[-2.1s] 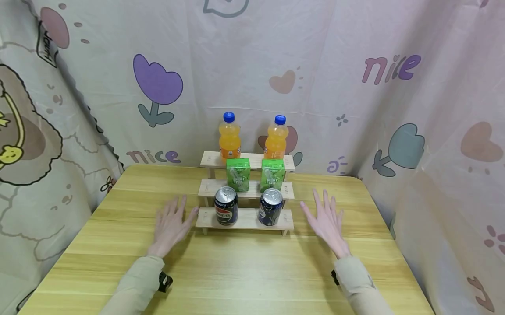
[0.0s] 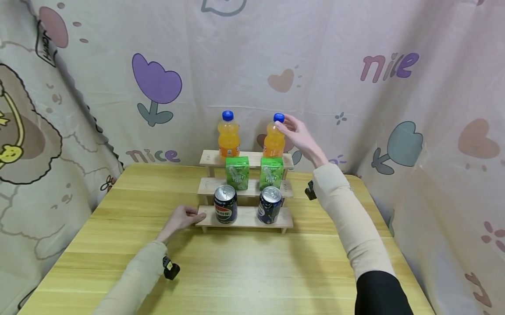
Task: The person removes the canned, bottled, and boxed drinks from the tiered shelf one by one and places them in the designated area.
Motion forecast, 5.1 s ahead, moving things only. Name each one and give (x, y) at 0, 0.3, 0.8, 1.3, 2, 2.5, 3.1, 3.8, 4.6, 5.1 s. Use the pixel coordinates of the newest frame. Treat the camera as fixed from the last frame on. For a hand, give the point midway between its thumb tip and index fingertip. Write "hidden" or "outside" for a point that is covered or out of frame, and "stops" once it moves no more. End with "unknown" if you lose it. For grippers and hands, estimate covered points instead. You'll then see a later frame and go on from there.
orange drink bottle with blue cap: (275, 138) (275, 139) (278, 139) (293, 138) (325, 153) (330, 177) (328, 187) stops
right hand: (274, 119) (271, 119) (275, 120) (292, 118) (324, 137) (330, 163) (329, 173) (313, 136) (236, 116) (216, 117)

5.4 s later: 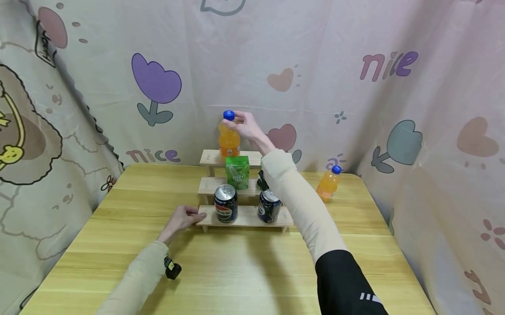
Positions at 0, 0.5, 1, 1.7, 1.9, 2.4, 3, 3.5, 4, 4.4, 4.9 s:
orange drink bottle with blue cap: (230, 135) (252, 125) (303, 130) (305, 171) (303, 177) (302, 183) stops
green drink carton: (271, 172) (271, 172) (271, 172) (271, 172) (271, 172) (271, 172) (271, 172) (271, 173) (278, 171) (302, 176) (329, 186)
right hand: (217, 117) (245, 103) (299, 108) (303, 155) (302, 162) (301, 168) (282, 149) (264, 164) (273, 162) (300, 165) (330, 176)

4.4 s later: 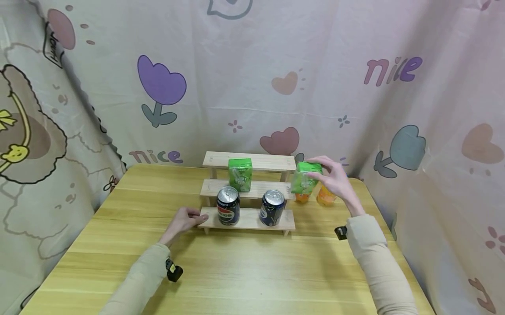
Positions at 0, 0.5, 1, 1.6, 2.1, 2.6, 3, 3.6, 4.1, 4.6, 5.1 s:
green drink carton: (305, 179) (333, 189) (338, 203) (337, 209) (342, 208) stops
green drink carton: (240, 174) (240, 174) (240, 174) (240, 174) (240, 174) (240, 174) (240, 175) (246, 169) (289, 169) (314, 180) (312, 197)
right hand: (303, 168) (333, 179) (338, 194) (337, 197) (317, 169) (260, 159) (237, 165) (243, 160) (289, 161) (316, 174) (311, 189)

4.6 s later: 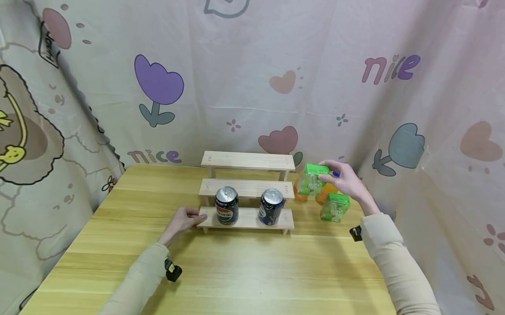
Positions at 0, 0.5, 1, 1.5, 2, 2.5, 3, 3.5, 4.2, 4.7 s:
green drink carton: (312, 179) (310, 196) (308, 201) stops
black Pepsi can: (271, 207) (271, 207) (271, 207) (271, 207) (271, 207) (271, 207) (271, 207) (280, 208) (327, 216) (342, 221)
right hand: (315, 172) (310, 188) (306, 194) (309, 195) (302, 187) (270, 196) (261, 200) (272, 203) (323, 211) (338, 216)

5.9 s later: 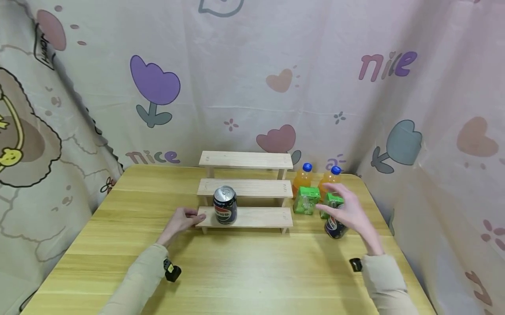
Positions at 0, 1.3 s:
right hand: (316, 198) (215, 199)

